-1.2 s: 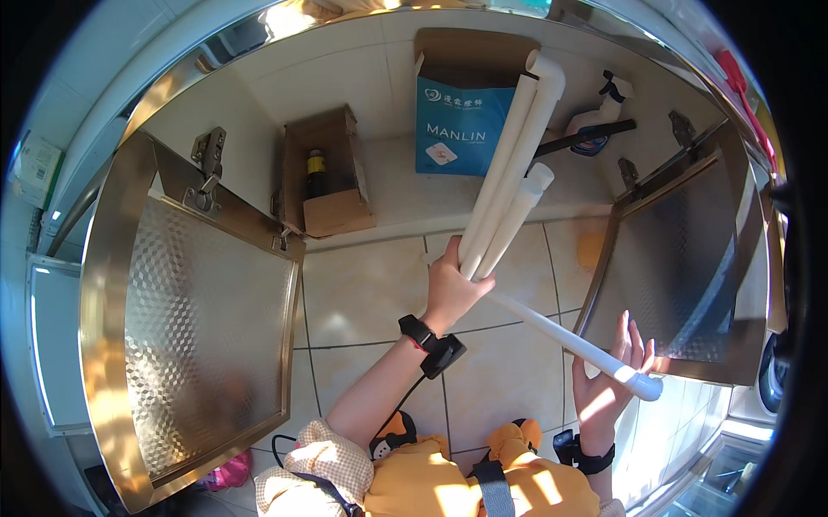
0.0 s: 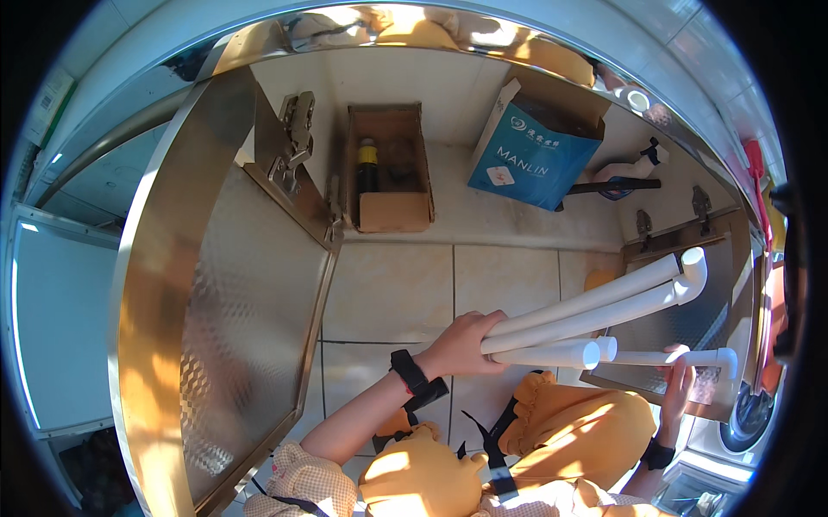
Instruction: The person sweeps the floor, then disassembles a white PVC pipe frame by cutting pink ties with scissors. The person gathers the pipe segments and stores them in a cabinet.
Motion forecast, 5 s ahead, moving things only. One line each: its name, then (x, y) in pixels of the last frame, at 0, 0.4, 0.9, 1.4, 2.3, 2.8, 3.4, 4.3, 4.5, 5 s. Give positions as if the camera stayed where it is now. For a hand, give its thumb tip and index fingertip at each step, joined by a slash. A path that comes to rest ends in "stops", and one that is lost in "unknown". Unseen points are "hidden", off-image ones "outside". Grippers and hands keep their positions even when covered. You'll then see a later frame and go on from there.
bundle of white PVC pipes: (556, 332) (518, 277) (484, 229) (459, 147) (453, 124) (459, 126) (456, 137) (515, 193) (528, 212) (518, 217)
left hand: (505, 363)/(505, 329) (498, 354)/(495, 308) (521, 249)/(498, 215) (484, 140)/(450, 116) (467, 93)/(411, 80) (467, 108)/(397, 92) (449, 119)/(443, 122) (498, 167)/(493, 162) (514, 195)/(509, 186) (520, 206)/(516, 199)
right hand: (682, 354)/(666, 354) (535, 256)/(550, 284) (467, 147)/(466, 122) (468, 205)/(503, 139) (460, 158)/(484, 120) (464, 174)/(488, 131) (492, 179)/(486, 152) (550, 229)/(552, 202) (570, 235)/(569, 209) (568, 151)/(581, 140)

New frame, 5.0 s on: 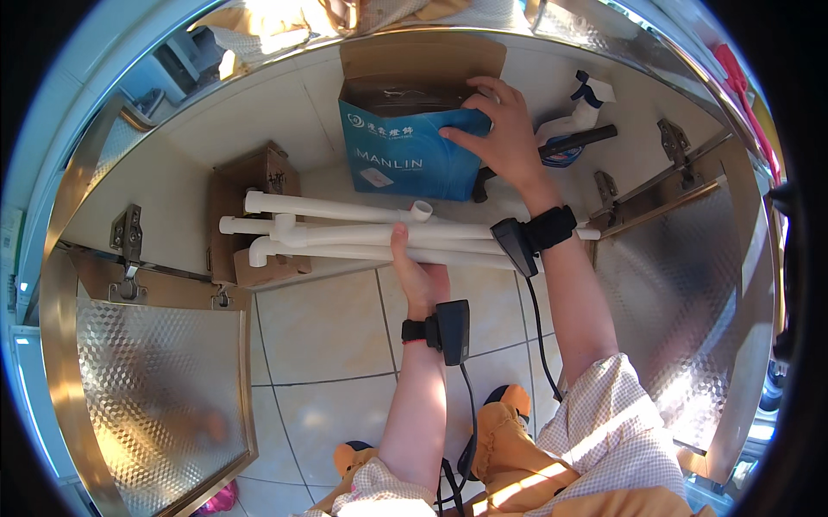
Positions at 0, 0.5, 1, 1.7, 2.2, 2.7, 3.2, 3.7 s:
bundle of white PVC pipes: (401, 235) (399, 244) (386, 239) (382, 149) (276, 153) (276, 153) hidden hidden
blue MANLIN cardboard box: (414, 129) (415, 127) (508, 126) (530, 123) (370, 166) (357, 173) (305, 188) (239, 212)
metal-framed textured cabinet door: (153, 388) (153, 388) (153, 388) (153, 388) (153, 388) (153, 388) (165, 404) (229, 341)
metal-framed textured cabinet door: (679, 304) (679, 304) (679, 304) (679, 304) (679, 304) (679, 304) (679, 304) (647, 296)
left hand: (394, 223)/(406, 210) (387, 230)/(397, 217) (378, 224)/(382, 212) (376, 133)/(379, 145) (286, 157)/(306, 160) (152, 458)/(99, 371) (111, 465)/(105, 451) (261, 477)/(253, 460)
right hand: (450, 131)/(466, 110) (417, 125)/(431, 97) (523, 95)/(549, 83) (559, 157)/(601, 146) (375, 197)/(394, 181) (350, 189)/(337, 150) (574, 370)/(559, 309) (640, 419)/(632, 404)

